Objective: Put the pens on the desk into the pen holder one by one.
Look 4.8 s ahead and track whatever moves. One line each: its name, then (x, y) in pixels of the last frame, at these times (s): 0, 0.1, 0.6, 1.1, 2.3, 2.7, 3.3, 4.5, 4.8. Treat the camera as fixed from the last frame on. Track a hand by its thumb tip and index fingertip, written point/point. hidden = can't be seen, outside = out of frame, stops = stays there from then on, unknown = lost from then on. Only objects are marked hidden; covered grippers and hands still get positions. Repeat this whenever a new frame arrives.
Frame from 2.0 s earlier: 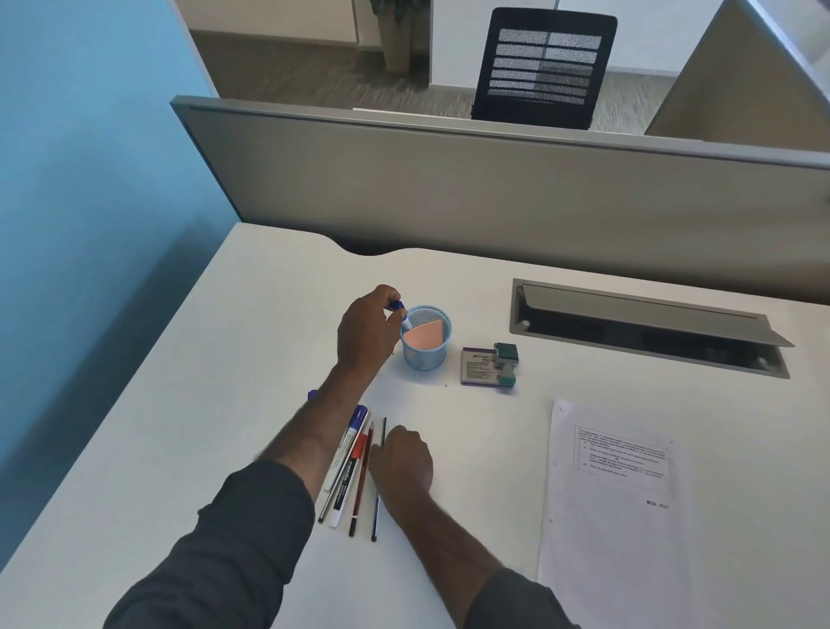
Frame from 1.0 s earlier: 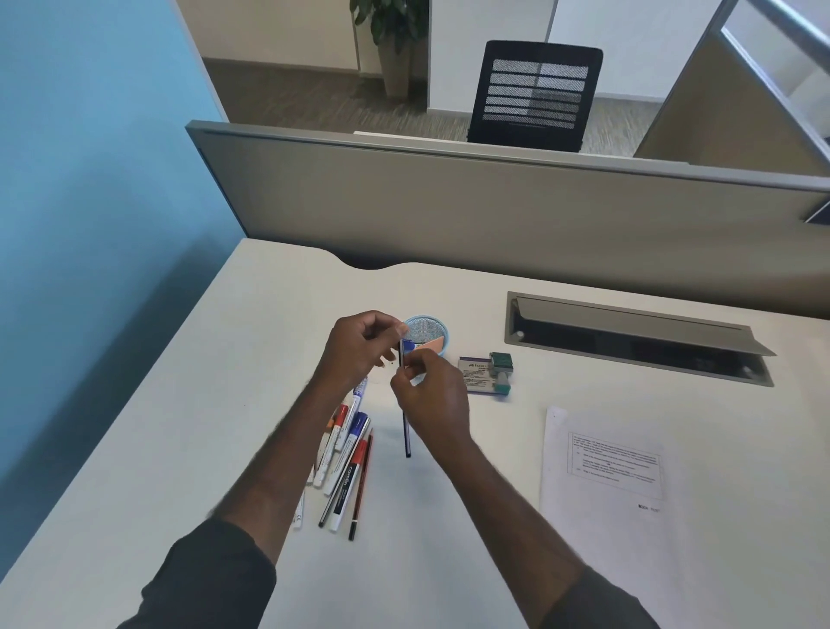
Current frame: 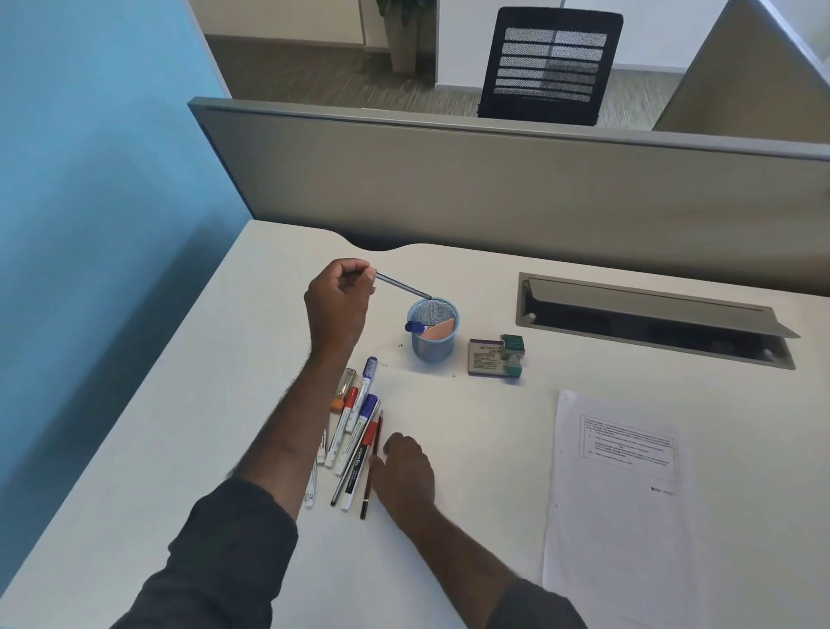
dark gray pencil: (398, 284) (402, 289) (410, 315) (406, 324) stops
red pencil: (371, 467) (371, 467) (374, 465) (386, 452) (387, 329) (391, 290) (408, 314) stops
red-capped black marker: (358, 466) (358, 466) (358, 466) (358, 466) (358, 466) (358, 466) (370, 458) (415, 347) (411, 293)
left hand: (367, 273)/(368, 270) (373, 276)/(373, 274) (396, 302)/(396, 297) (386, 319)/(383, 307) (362, 274)/(362, 279) (362, 270)/(364, 270) (391, 302)/(390, 302) (419, 306)/(415, 306) (404, 267)/(402, 265)
right hand: (377, 452)/(386, 448) (378, 452)/(387, 448) (375, 450)/(382, 446) (384, 443)/(389, 449) (402, 405)/(403, 408) (350, 453)/(373, 421) (364, 456)/(381, 415) (408, 350)/(414, 326) (427, 382)/(442, 360)

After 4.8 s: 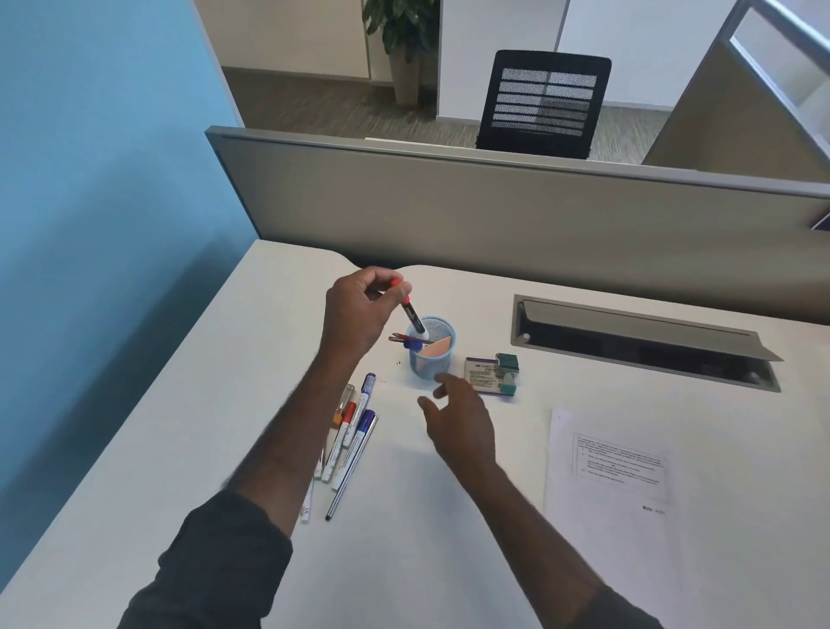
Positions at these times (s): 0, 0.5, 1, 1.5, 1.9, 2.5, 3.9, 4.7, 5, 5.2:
red-capped black marker: (410, 310) (420, 325) (417, 335) stops
blue-capped white marker: (354, 447) (354, 447) (354, 447) (354, 447) (356, 444) (374, 462) (394, 368) (418, 347) stops
gray striped pencil: (351, 468) (351, 468) (351, 468) (351, 468) (351, 468) (380, 484) (453, 370) (450, 335) stops
left hand: (404, 286)/(401, 284) (415, 315)/(413, 310) (414, 324)/(407, 322) (353, 382)/(359, 384) (361, 423)/(359, 421) (373, 445)/(376, 430) (379, 357)/(370, 348) (414, 351)/(409, 339) (418, 352)/(415, 339) (418, 352)/(416, 337)
right hand: (423, 397)/(438, 376) (362, 451)/(377, 426) (344, 458)/(368, 427) (367, 429)/(380, 408) (369, 433)/(378, 412) (384, 444)/(377, 427) (462, 348)/(475, 304) (465, 327)/(464, 305) (453, 342)/(454, 318) (449, 350)/(453, 325)

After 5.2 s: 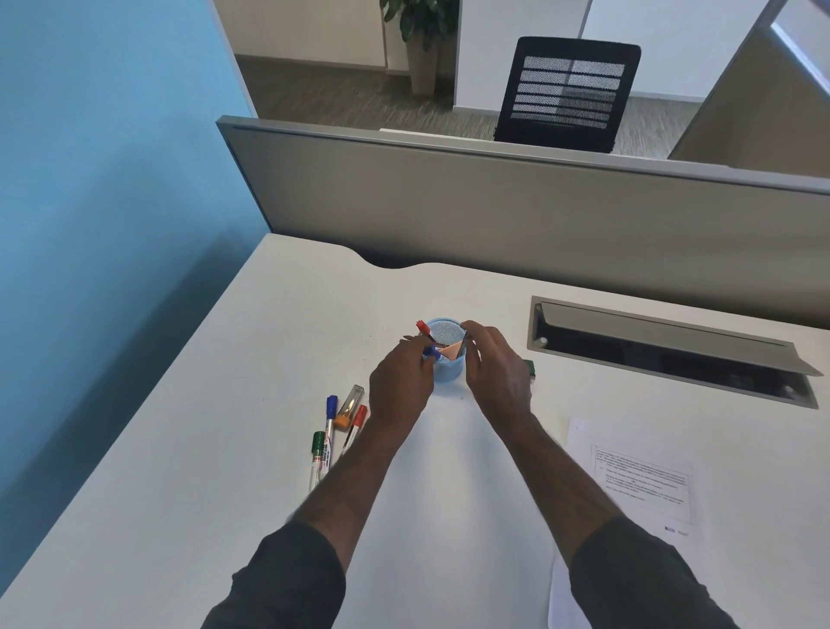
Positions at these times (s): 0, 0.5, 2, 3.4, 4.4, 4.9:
red-capped white marker: (354, 429) (354, 429) (370, 419) (439, 350) stops
blue and white pen: (374, 408) (374, 408) (423, 431) (460, 343) (449, 354) (447, 354)
left hand: (431, 356)/(429, 340) (354, 377)/(357, 372) (385, 418)/(376, 388) (434, 350)/(422, 335) (408, 350)/(398, 321) (339, 376)/(335, 362)
right hand: (464, 355)/(469, 330) (452, 364)/(462, 356) (415, 429)/(427, 386) (467, 346)/(468, 325) (456, 353)/(462, 327) (375, 386)/(372, 375)

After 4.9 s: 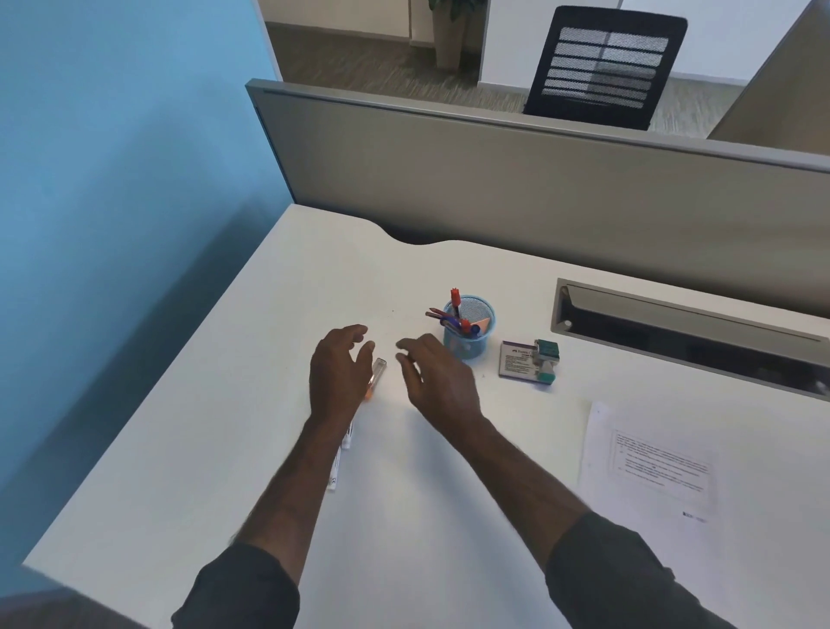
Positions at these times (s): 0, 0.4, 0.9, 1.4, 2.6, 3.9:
clear tube with orange cap: (373, 379) (373, 379) (392, 395) (426, 362) (482, 312) (481, 318)
left hand: (365, 347)/(361, 333) (345, 370)/(342, 358) (352, 374)/(360, 363) (410, 399)/(397, 380) (421, 415)/(398, 384) (378, 383)/(370, 371)
right hand: (403, 358)/(399, 347) (396, 397)/(371, 375) (410, 406)/(394, 397) (424, 372)/(423, 344) (489, 311)/(480, 304) (452, 354)/(451, 354)

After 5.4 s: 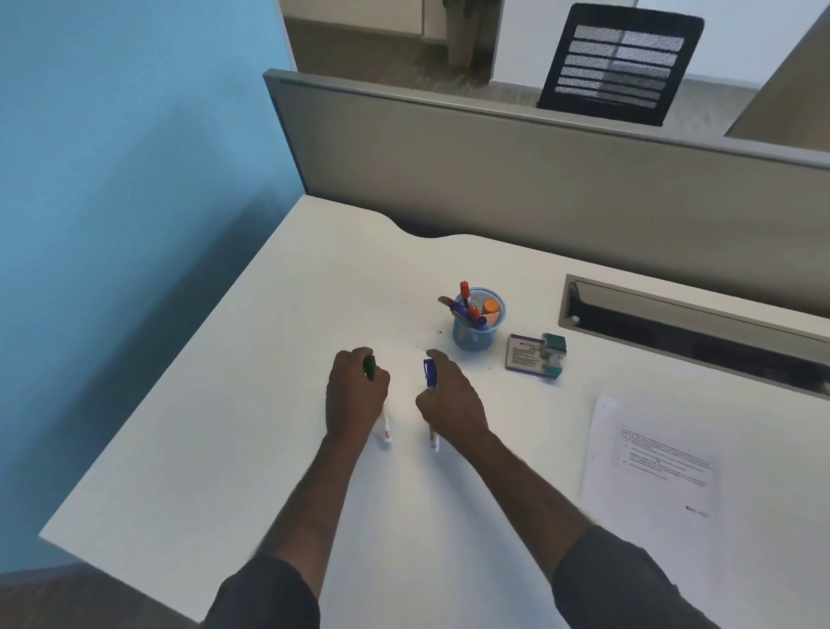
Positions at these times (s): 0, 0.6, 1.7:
green-capped white marker: (377, 398) (443, 295) (471, 301)
slim blue-capped marker: (432, 403) (542, 295) (501, 312)
left hand: (377, 370)/(373, 356) (433, 270)/(430, 247) (464, 291)/(468, 289)
right hand: (428, 396)/(433, 355) (557, 278)/(564, 251) (506, 311)/(501, 304)

